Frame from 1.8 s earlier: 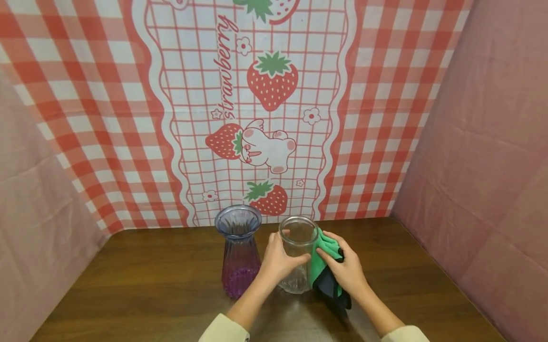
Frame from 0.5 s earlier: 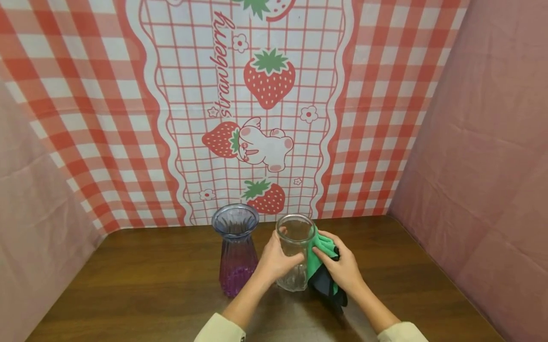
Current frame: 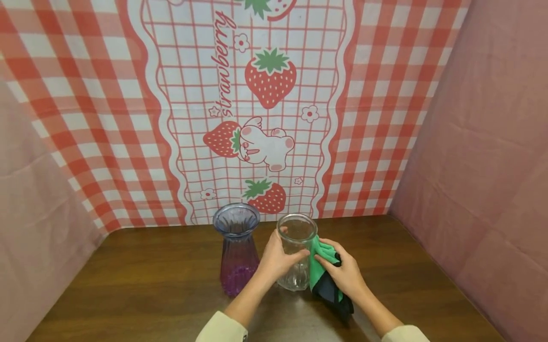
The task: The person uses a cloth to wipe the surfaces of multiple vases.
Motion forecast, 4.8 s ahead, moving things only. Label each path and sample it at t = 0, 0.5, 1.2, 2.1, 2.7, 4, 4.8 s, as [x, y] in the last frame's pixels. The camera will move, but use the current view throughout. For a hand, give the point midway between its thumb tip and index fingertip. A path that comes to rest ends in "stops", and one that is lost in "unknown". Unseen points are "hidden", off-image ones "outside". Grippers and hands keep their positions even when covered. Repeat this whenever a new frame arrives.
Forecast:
green and black cloth: [328, 275] [325, 266] [326, 264] [326, 267] [326, 269] [328, 272] [326, 266]
right hand: [321, 246] [322, 238] [325, 236] [326, 239] [322, 240] [322, 243] [321, 237]

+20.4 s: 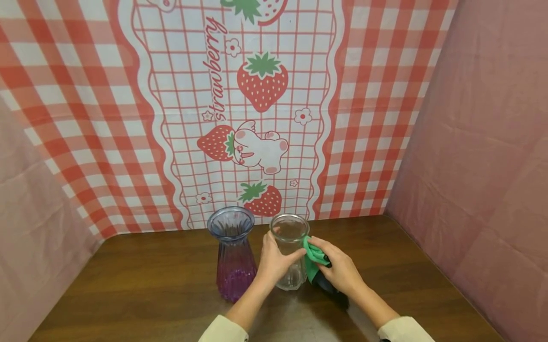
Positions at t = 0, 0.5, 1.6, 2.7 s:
green and black cloth: [322, 269] [324, 267] [322, 268] [348, 266]
right hand: [316, 251] [320, 247] [318, 251] [330, 269]

